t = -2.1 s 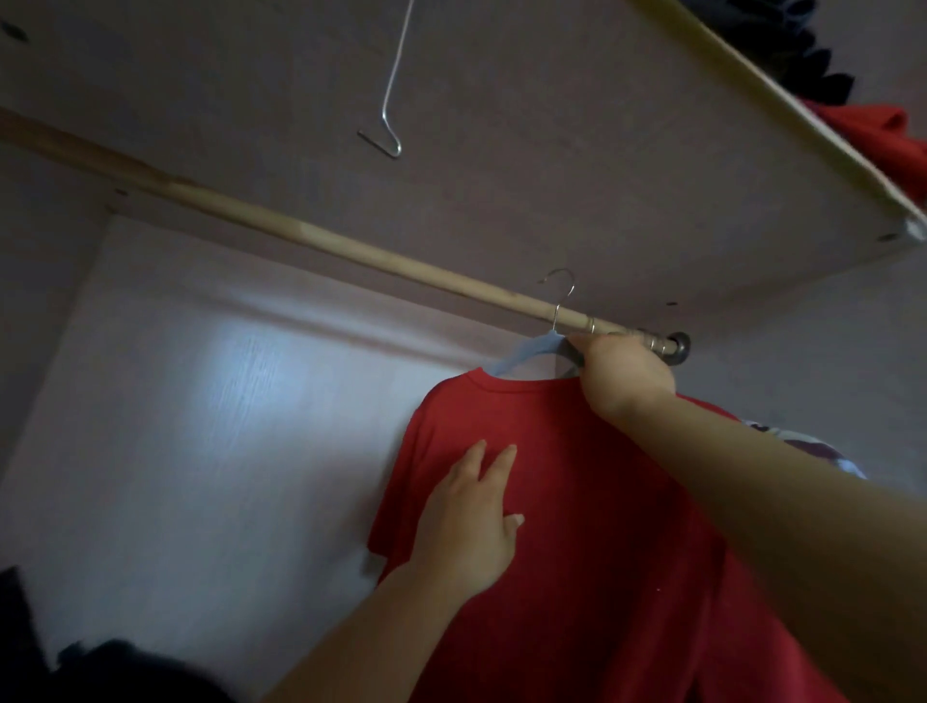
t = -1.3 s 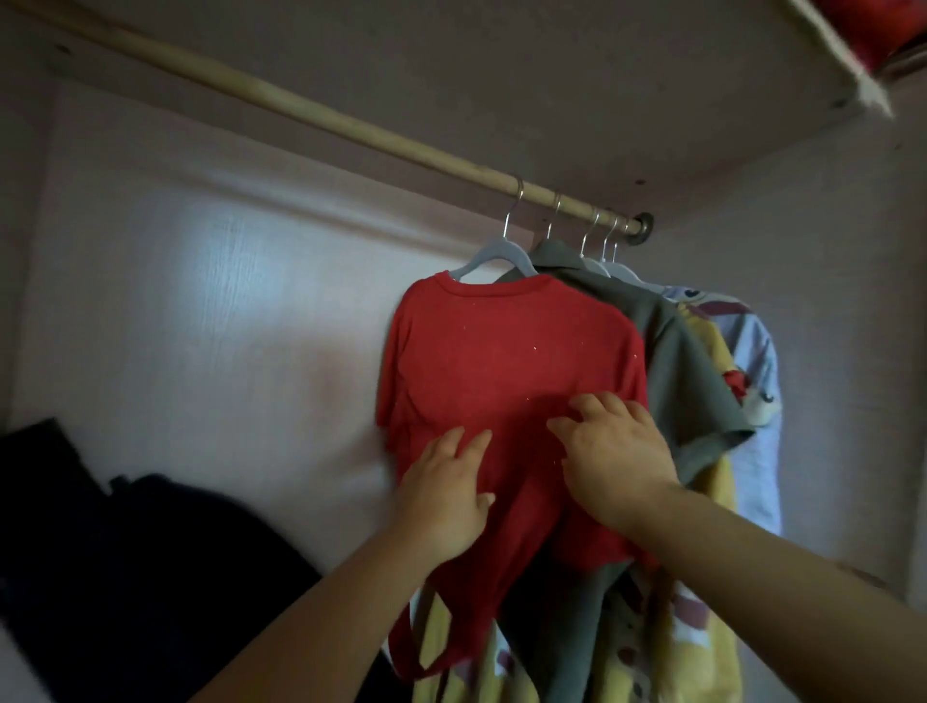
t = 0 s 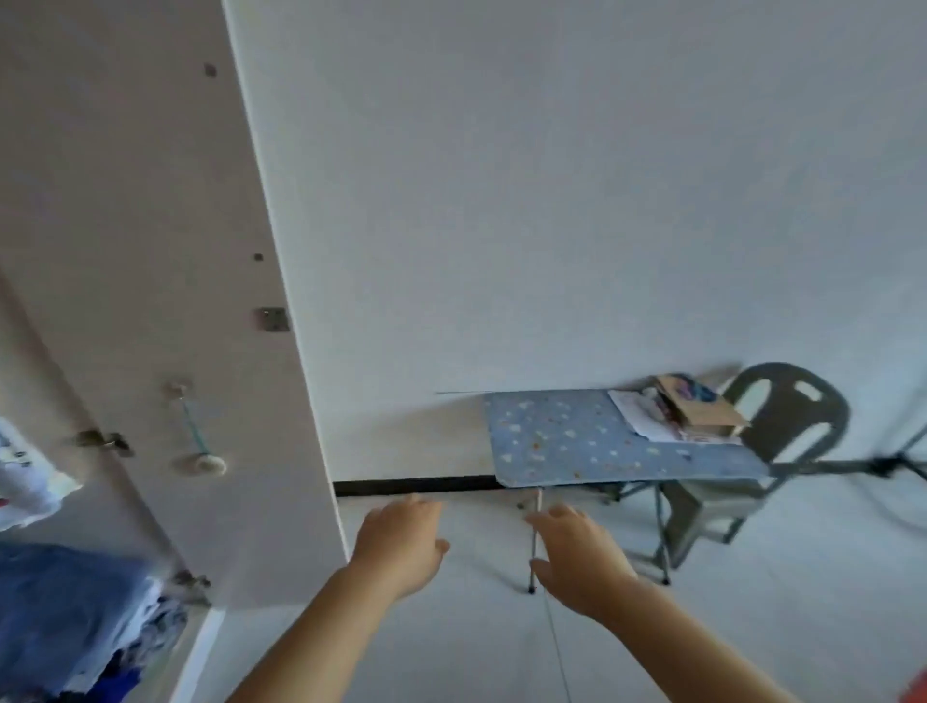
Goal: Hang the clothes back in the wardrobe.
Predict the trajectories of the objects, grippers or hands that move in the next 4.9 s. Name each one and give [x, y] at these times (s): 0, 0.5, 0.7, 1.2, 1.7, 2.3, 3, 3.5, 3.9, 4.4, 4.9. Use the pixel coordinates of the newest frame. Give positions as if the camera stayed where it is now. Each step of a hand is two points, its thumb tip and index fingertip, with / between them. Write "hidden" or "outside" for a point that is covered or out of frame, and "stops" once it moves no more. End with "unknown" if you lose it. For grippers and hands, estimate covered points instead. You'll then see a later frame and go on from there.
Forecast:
left hand: [451, 528]/[440, 497] outside outside unknown
right hand: [526, 547]/[522, 507] outside unknown

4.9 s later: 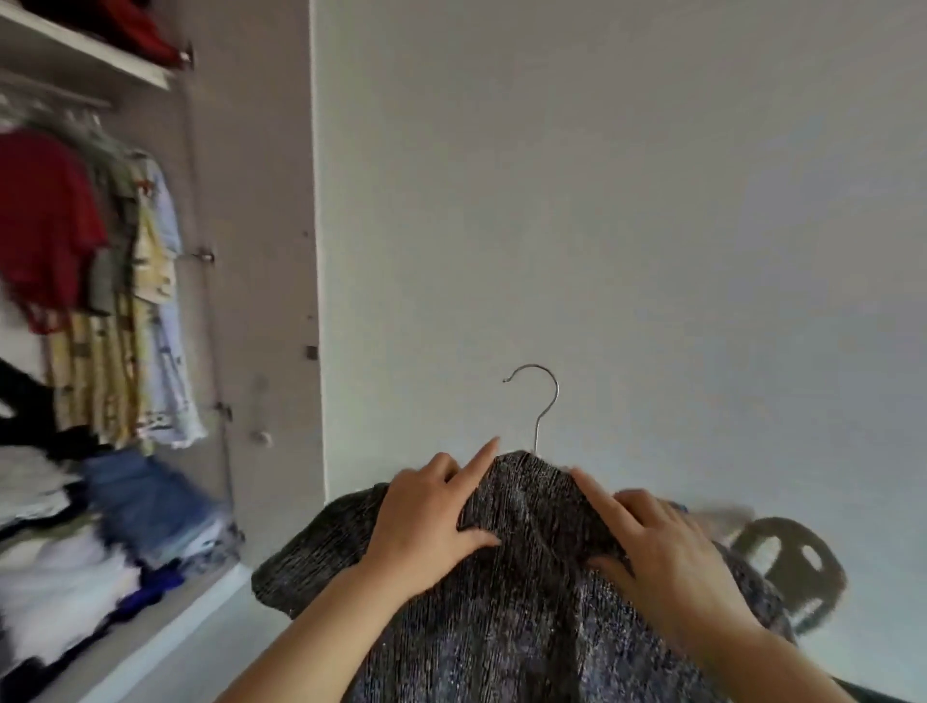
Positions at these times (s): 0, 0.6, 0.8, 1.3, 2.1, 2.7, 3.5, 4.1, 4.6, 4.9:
dark grey speckled top on a hanger: [521, 609] [251, 456] [211, 411] [144, 334] [15, 224] outside outside [18, 202] hidden hidden
left hand: [511, 522]/[495, 427] [222, 388]/[187, 319] [180, 351]/[144, 288] [113, 292]/[77, 244] outside outside [10, 236]/outside [119, 334]/[116, 319] [283, 399]/[288, 388] [363, 461]/[380, 446]
right hand: [580, 577]/[577, 454] [285, 414]/[268, 344] [239, 370]/[221, 305] [168, 302]/[157, 267] [11, 175]/outside outside [24, 213]/[14, 188] [154, 339]/[154, 322] [312, 410]/[322, 394] [388, 489]/[412, 474]

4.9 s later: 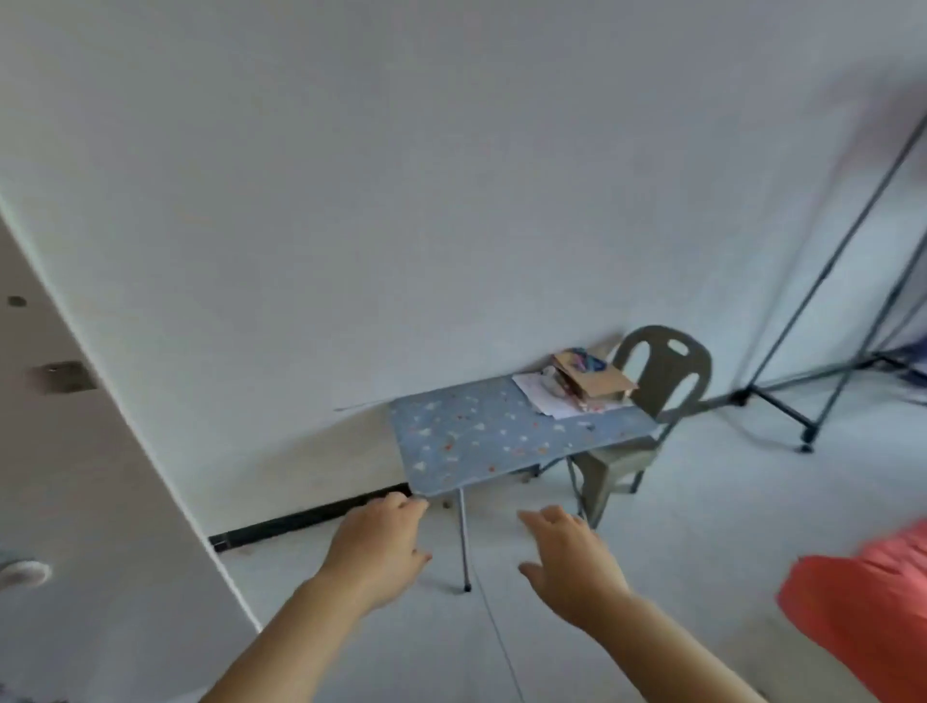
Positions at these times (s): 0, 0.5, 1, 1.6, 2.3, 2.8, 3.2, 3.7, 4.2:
left hand: [437, 538]/[428, 490] outside unknown
right hand: [515, 555]/[516, 504] outside unknown

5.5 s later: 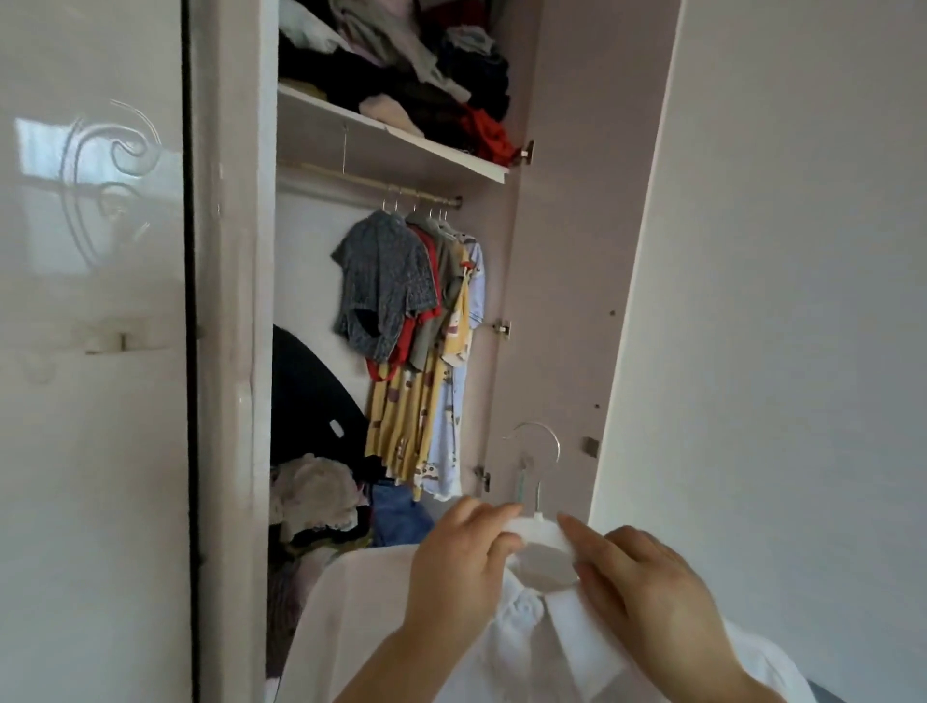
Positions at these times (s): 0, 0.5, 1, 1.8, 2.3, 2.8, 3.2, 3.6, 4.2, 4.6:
plain white collared shirt on a hanger: [529, 659] [456, 488] [416, 391] [373, 279] [370, 283] [367, 306] [367, 306] [367, 306] hidden hidden
left hand: [514, 534]/[524, 515] [457, 388]/[453, 378] [401, 316]/[392, 296] [354, 240]/[348, 220] [359, 269]/[351, 249] [365, 326]/[359, 306] [417, 403]/[414, 385] [492, 476]/[499, 458] outside unknown
right hand: [580, 548]/[563, 513] [487, 399]/[477, 383] [437, 316]/[431, 299] [382, 205]/[377, 202] [374, 226]/[371, 209] [387, 365]/[381, 347] [447, 449]/[441, 431] [517, 488]/[519, 469] outside unknown

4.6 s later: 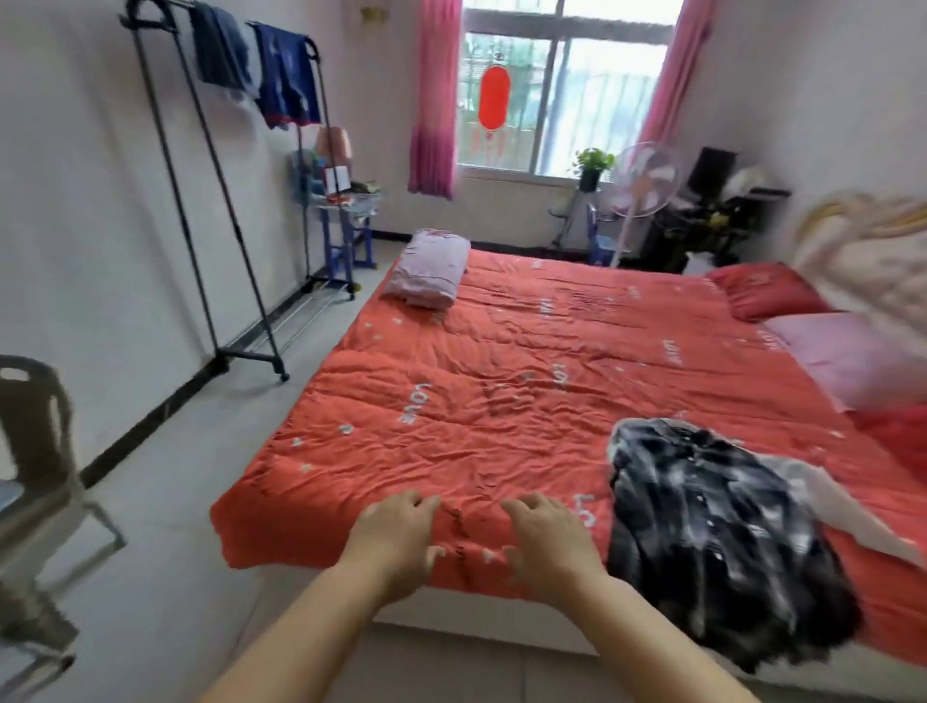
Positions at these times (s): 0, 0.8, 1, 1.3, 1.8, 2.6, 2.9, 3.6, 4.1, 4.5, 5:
black plaid shirt on a hanger: [724, 536] [724, 536] [724, 536] [724, 536] [690, 518] [704, 450] [678, 417] [226, 630] hidden hidden hidden
left hand: [449, 541]/[444, 488] [688, 423]/[694, 409] [694, 413]/[697, 400] [707, 403]/[703, 391] [692, 430]/[684, 423] [689, 389]/[682, 369] [664, 363]/[656, 339] [48, 518]/[9, 464] unknown
right hand: [502, 537]/[493, 492] [727, 447]/[733, 431] [732, 434]/[733, 421] [728, 414]/[722, 405] [699, 425]/[693, 418] [701, 380]/[694, 368] [674, 364]/[667, 349] [105, 487]/[57, 471] unknown

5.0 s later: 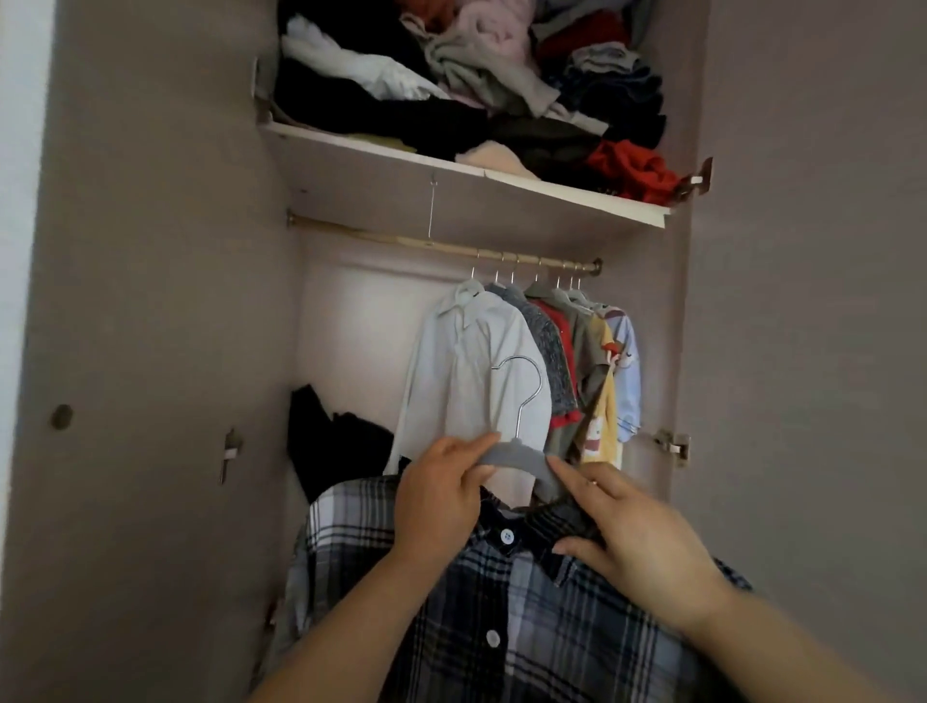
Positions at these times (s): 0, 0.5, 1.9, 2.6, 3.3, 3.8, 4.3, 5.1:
black plaid shirt on a hanger: [500, 631] [464, 437] [437, 362] [456, 415] hidden hidden hidden hidden
left hand: [488, 459]/[496, 425] [446, 343]/[447, 321] [449, 385]/[442, 360] [534, 642]/[534, 598] unknown
right hand: [552, 569]/[551, 462] [493, 390]/[497, 347] [456, 378]/[457, 369] outside unknown

